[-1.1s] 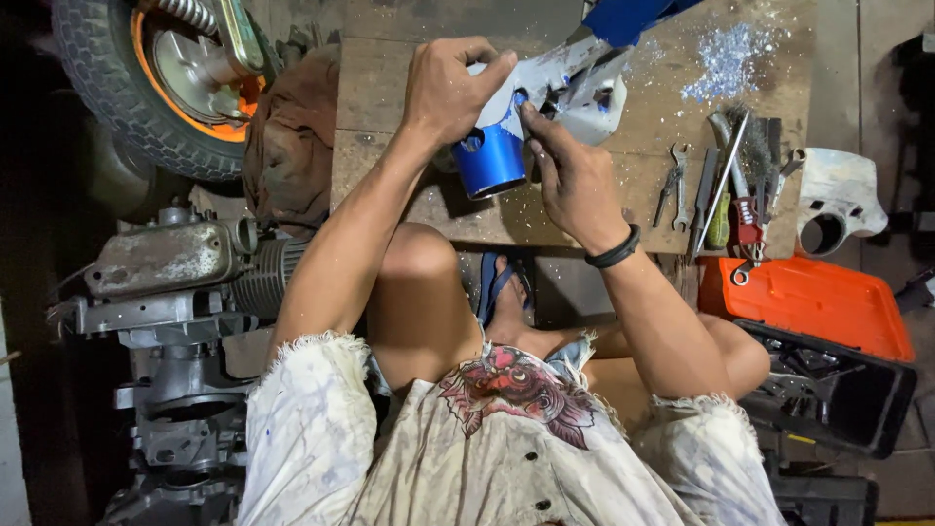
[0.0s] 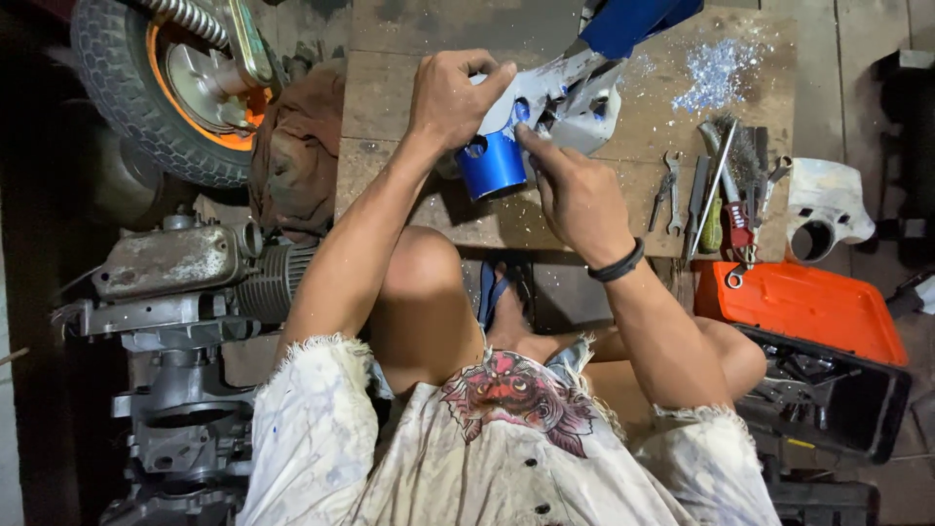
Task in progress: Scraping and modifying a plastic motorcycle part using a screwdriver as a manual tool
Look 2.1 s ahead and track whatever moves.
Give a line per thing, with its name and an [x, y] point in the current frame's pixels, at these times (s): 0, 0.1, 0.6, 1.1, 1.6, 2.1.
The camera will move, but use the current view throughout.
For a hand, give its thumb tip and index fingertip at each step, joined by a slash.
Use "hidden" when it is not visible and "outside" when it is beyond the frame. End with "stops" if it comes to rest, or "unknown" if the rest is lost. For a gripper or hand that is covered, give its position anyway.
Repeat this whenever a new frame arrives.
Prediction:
right hand: [544, 169]/[522, 130] [548, 161]/[526, 118] [556, 159]/[525, 122] [553, 154]/[522, 111] [564, 156]/[523, 112] [547, 158]/[517, 118]

